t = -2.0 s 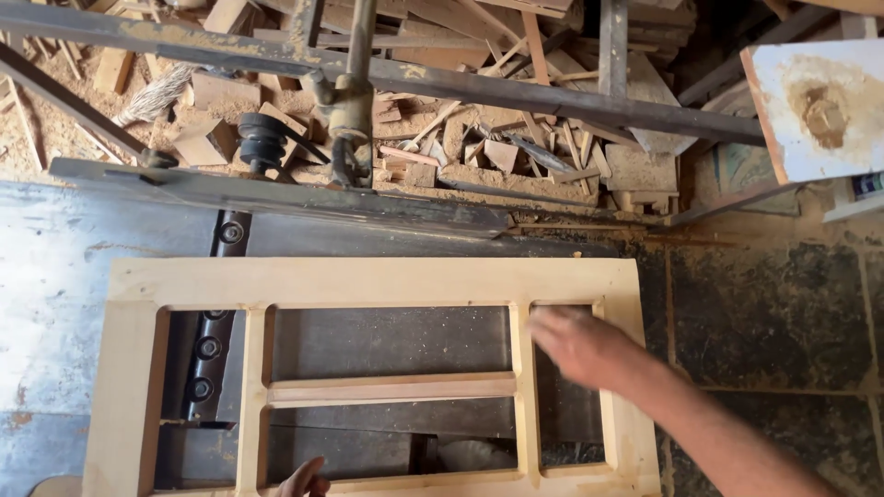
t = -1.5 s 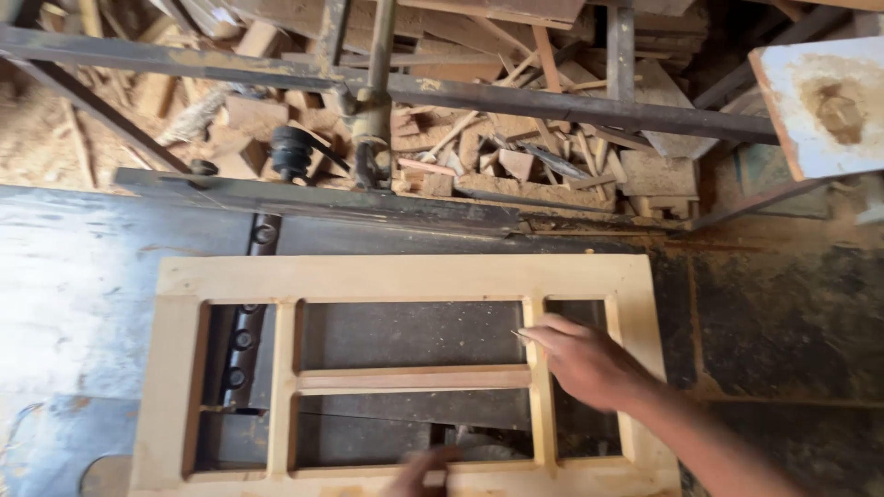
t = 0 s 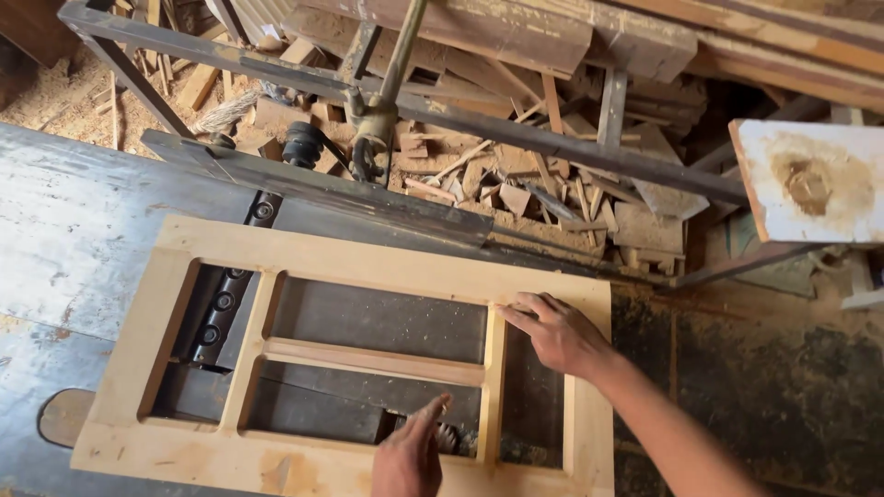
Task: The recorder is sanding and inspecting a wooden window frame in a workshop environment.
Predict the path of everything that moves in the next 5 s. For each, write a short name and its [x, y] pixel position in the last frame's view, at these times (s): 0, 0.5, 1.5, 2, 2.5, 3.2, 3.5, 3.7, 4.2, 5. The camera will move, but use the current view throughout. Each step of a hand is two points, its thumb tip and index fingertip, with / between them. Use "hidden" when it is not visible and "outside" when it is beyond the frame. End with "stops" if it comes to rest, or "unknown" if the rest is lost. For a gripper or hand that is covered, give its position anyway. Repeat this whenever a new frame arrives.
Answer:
metal putty scraper: [439, 431] [431, 432] [407, 465] [412, 478] [419, 474] outside outside outside outside [474, 482]
left hand: [431, 426]/[442, 394] [412, 452]/[423, 413] [390, 483]/[392, 444] [401, 489]/[399, 456] [406, 489]/[406, 450] [404, 496]/[398, 468] [401, 493]/[399, 470] [405, 496]/[398, 470] [394, 493]/[402, 459] outside/[470, 474]
right hand: [541, 324]/[502, 306] [523, 310]/[498, 298] [523, 282]/[492, 306] [535, 285]/[502, 304] [525, 288]/[498, 304] [539, 282]/[501, 302] [528, 286]/[491, 306] [532, 282]/[501, 297] [560, 301]/[560, 293] [695, 479]/outside

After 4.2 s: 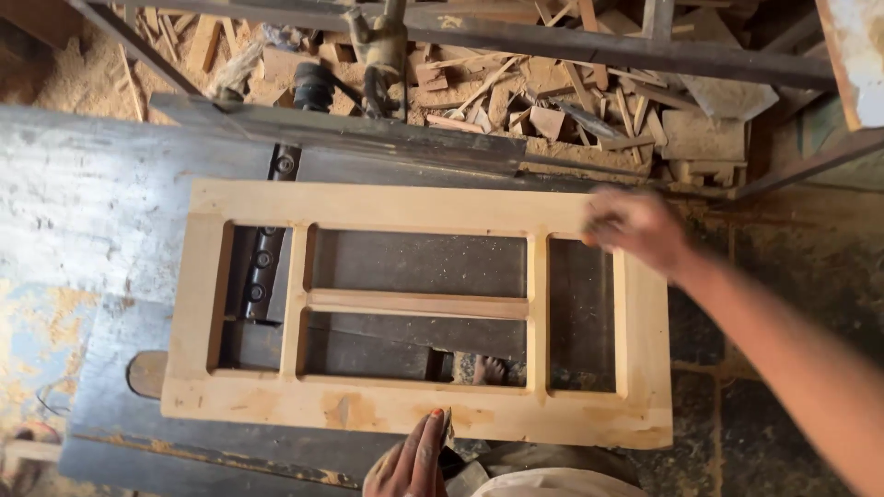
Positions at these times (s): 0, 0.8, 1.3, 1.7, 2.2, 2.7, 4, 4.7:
metal putty scraper: [447, 445] [504, 426] [480, 454] outside [748, 397] [625, 221] [612, 232] hidden
left hand: [428, 440]/[431, 409] [492, 449]/[501, 418] [477, 475]/[490, 460] outside [593, 458]/[605, 441] [597, 407]/[588, 391] [585, 398]/[580, 378] [589, 405]/[585, 389]
right hand: [583, 239]/[583, 230] [736, 408]/[718, 444] outside/[705, 494] outside/[623, 483] [749, 404]/[738, 370] [639, 243]/[624, 230] [634, 249]/[616, 238] [628, 246]/[608, 244]

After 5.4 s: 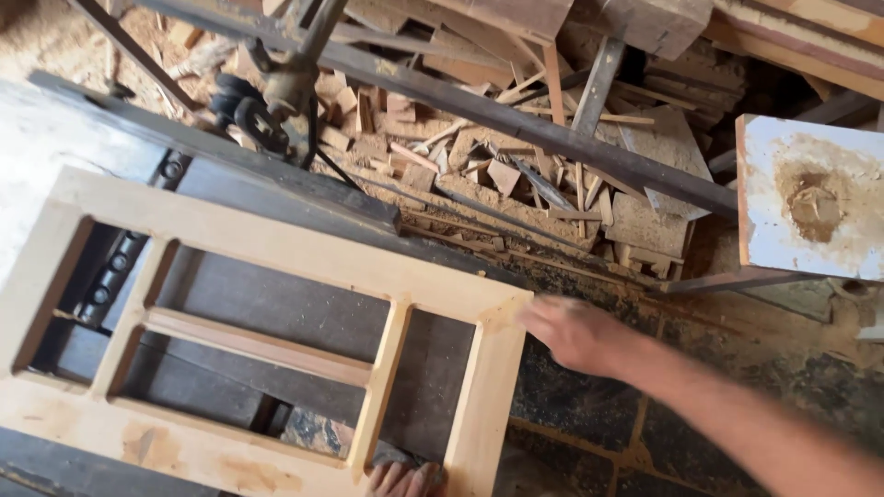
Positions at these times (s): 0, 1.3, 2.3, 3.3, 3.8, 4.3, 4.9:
metal putty scraper: hidden hidden outside [318, 461] [318, 459] [315, 457] [307, 459]
left hand: [435, 476]/[428, 453] [440, 485]/[434, 461] outside [311, 479]/[336, 445] [311, 477]/[336, 443] [309, 473]/[334, 442] [303, 475]/[327, 441]
right hand: [530, 312]/[529, 310] [546, 332]/[547, 338] outside outside/[456, 472] [502, 494]/[460, 470] outside/[447, 459] outside/[438, 443]

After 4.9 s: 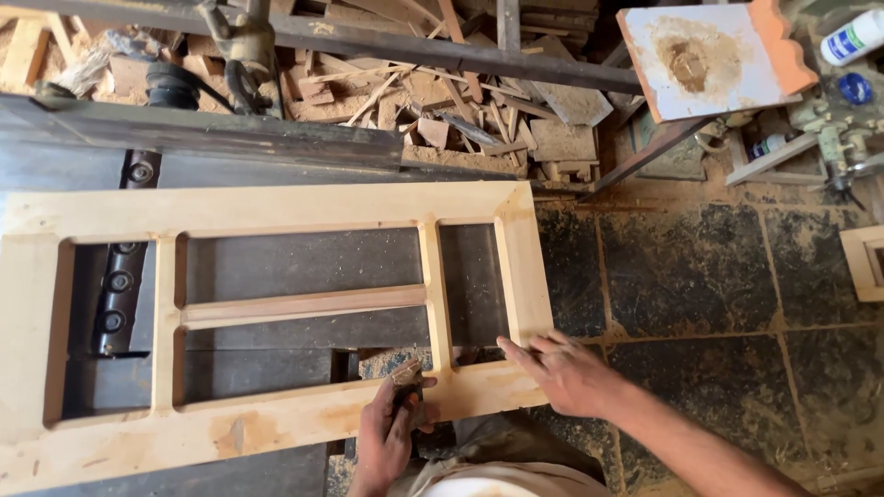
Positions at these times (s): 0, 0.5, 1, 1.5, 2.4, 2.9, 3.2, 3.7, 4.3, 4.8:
metal putty scraper: [406, 382] [400, 381] [401, 382] [400, 388] [394, 391] [392, 373] [393, 380] [388, 389] [392, 383] [395, 394]
left hand: [408, 396]/[416, 362] [403, 395]/[409, 362] [403, 396]/[409, 366] [403, 397]/[406, 363] [397, 401]/[401, 368] [397, 384]/[404, 359] [395, 388]/[403, 363] [390, 389]/[400, 363] [393, 391]/[404, 371] [398, 406]/[405, 392]
right hand: [548, 362]/[506, 333] [544, 364]/[498, 334] [498, 300]/[512, 250] [471, 271]/[501, 222] [458, 265]/[476, 239] [467, 236]/[489, 221] [464, 232]/[487, 217] [477, 246]/[486, 230] [523, 209]/[508, 201] [652, 192]/[645, 195]

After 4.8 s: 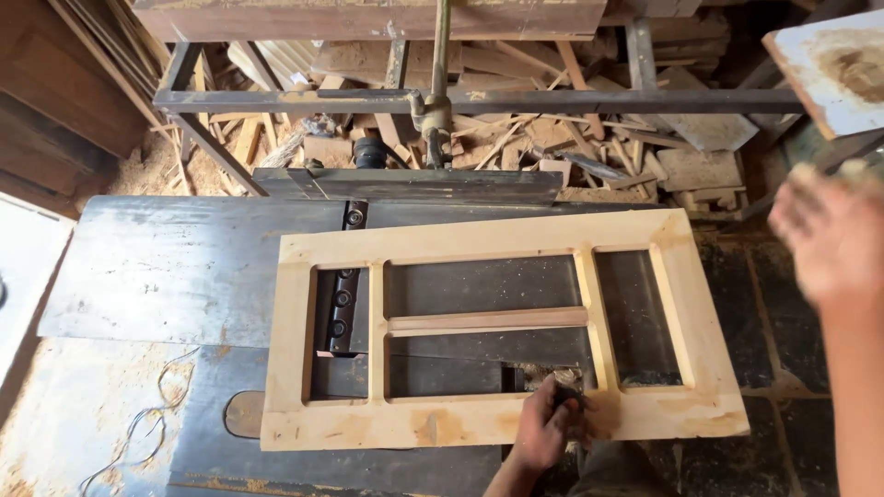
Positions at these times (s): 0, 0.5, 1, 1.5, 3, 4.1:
metal putty scraper: [565, 392] outside outside outside outside [677, 480]
left hand: [568, 403]/[574, 391] outside/[626, 482] outside outside outside [608, 491]/[599, 419]
right hand: [832, 191]/[822, 195] outside/[619, 410] outside/[513, 462] outside/[405, 473] outside outside/[670, 471]

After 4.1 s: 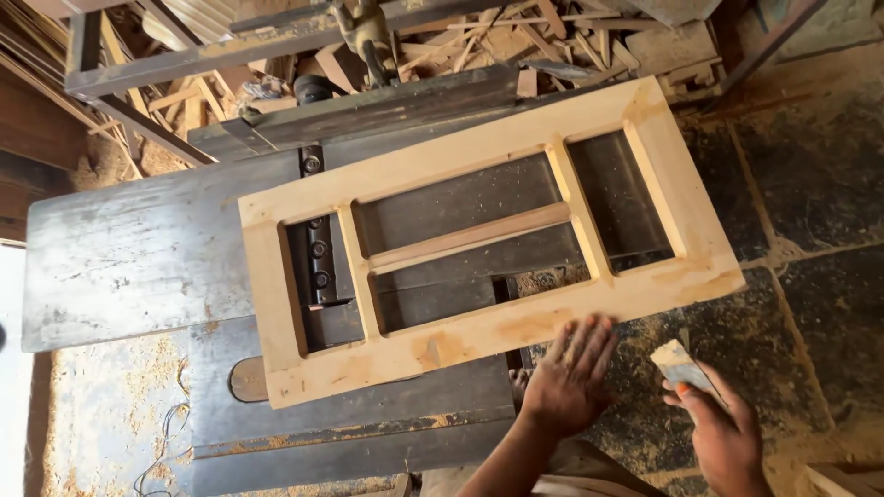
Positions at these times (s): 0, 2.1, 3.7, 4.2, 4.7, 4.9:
wooden window frame: [477, 237] [416, 252] hidden hidden [442, 230] [442, 230]
metal putty scraper: [685, 373] hidden outside outside [775, 56] [782, 185]
left hand: [617, 396]/[596, 328] [429, 193]/[439, 139] unknown
right hand: [684, 389]/[677, 366] outside outside outside [800, 44]/[775, 58] [813, 153]/[768, 158]

